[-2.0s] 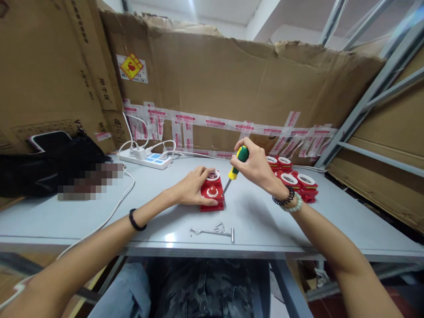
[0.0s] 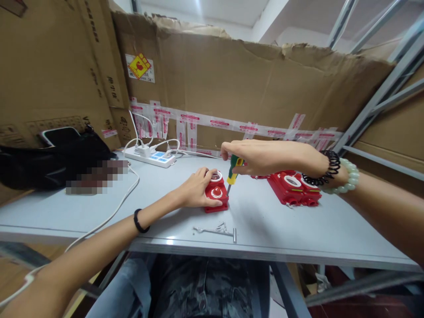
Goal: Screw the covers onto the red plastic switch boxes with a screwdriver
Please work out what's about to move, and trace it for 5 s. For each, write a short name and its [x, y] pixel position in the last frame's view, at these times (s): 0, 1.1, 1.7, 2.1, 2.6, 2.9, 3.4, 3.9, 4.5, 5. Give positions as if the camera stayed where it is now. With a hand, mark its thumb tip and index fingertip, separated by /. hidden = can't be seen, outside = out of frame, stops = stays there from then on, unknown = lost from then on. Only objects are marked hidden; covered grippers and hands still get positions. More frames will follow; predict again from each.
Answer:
green and yellow screwdriver: [233, 175] [236, 173] [234, 175] [233, 175] [233, 174] [234, 175] [235, 174] [233, 170] [261, 202] [234, 189]
right hand: [234, 170]/[228, 164] [231, 162]/[227, 150] [231, 173]/[222, 153] [229, 171]/[221, 154] [231, 173]/[225, 158] [231, 171]/[223, 153] [228, 166]/[229, 152] [232, 162]/[228, 153] [222, 187]/[234, 193] [227, 194]/[233, 198]

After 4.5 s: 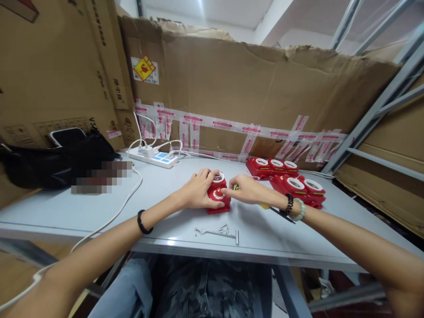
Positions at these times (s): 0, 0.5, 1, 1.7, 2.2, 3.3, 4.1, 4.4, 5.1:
green and yellow screwdriver: [264, 205] [237, 191] [233, 214] [254, 180] [241, 176] [238, 176] stops
left hand: [223, 205]/[221, 175] [223, 205]/[221, 175] [221, 204]/[221, 173] [217, 203]/[212, 180] [220, 204]/[222, 183] stops
right hand: [225, 189]/[237, 195] [230, 196]/[236, 200] [228, 220]/[227, 223] [246, 139]/[247, 159] [248, 138]/[246, 159] [236, 151]/[238, 155] [237, 162]/[243, 161] [238, 171]/[233, 163] [238, 166]/[231, 155]

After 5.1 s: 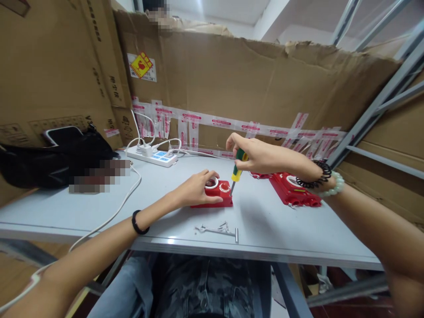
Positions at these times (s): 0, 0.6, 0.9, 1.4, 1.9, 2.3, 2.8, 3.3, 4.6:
green and yellow screwdriver: [237, 171] [236, 172] [237, 172] [237, 173] [238, 173] [239, 172] [238, 171] [246, 173] [256, 235]
right hand: [237, 164]/[230, 152] [232, 160]/[237, 159] [231, 159]/[239, 158] [237, 163]/[230, 152] [234, 165]/[233, 154] [237, 162]/[237, 150] [238, 166]/[234, 153] [240, 156]/[237, 151] [226, 218]/[226, 220]

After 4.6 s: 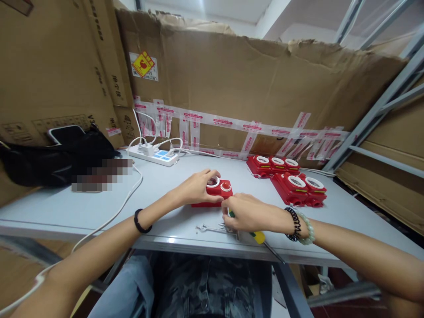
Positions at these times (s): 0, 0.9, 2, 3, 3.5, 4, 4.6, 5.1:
green and yellow screwdriver: [258, 236] [263, 218] [273, 188] [275, 188] [274, 190] [270, 194] [270, 198] [274, 208]
red switch box cover with white ring: [219, 188] [218, 187] [245, 159] [247, 160] [244, 163] [238, 169] [239, 170] [249, 184]
left hand: [222, 199]/[221, 181] [223, 198]/[221, 180] [216, 181]/[217, 162] [170, 174]/[170, 174] [176, 182]/[181, 181] [201, 166]/[203, 155] [234, 170]/[235, 156] [240, 190]/[249, 168]
right hand: [228, 218]/[228, 220] [232, 194]/[235, 193] [258, 153]/[265, 161] [261, 153]/[267, 162] [257, 156]/[263, 162] [250, 161]/[258, 173] [254, 158]/[254, 173] [249, 162]/[247, 178]

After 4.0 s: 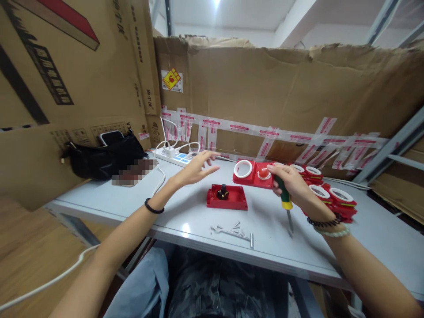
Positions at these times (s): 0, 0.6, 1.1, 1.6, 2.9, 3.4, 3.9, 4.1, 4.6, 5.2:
green and yellow screwdriver: [286, 201] [287, 204] [290, 215] [283, 217] [293, 224] [285, 229] [278, 234] [280, 227] stops
red switch box cover with white ring: [254, 174] [254, 174] [265, 189] [265, 188] [268, 194] [264, 195] [260, 196] [262, 189] [256, 186] [261, 193]
left hand: [217, 169]/[219, 158] [249, 175]/[250, 160] [255, 193]/[265, 173] [259, 195]/[259, 170] [257, 202]/[262, 178] [252, 201]/[259, 180] [253, 202]/[257, 177] [255, 190]/[256, 169] [248, 176]/[249, 173] [258, 183]/[252, 177]
right hand: [266, 167]/[274, 178] [270, 163]/[270, 179] [264, 167]/[263, 182] [267, 165]/[260, 180] [268, 172]/[257, 201] unknown

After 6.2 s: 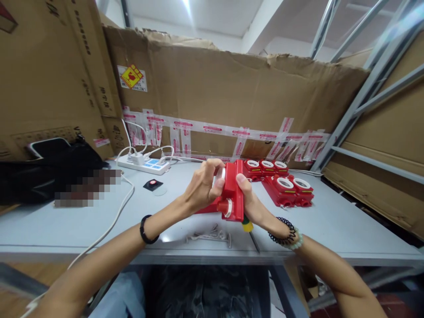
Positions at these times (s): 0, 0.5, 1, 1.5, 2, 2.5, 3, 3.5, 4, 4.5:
green and yellow screwdriver: [244, 207] [236, 191] [237, 186] [242, 181] [244, 204] [244, 192] [243, 182] [237, 185] [240, 187] [238, 185]
red switch box cover with white ring: [231, 189] [226, 183] [217, 185] [228, 173] [224, 189] [219, 176] [230, 172] [217, 183] [227, 176] [218, 180]
left hand: [225, 180]/[223, 169] [217, 168]/[219, 168] [212, 164]/[215, 173] [210, 171]/[215, 165] [217, 199]/[221, 173] [211, 163]/[211, 178] [219, 182]/[225, 161] [212, 165]/[212, 178] [217, 179]/[221, 164] [211, 167]/[217, 163]

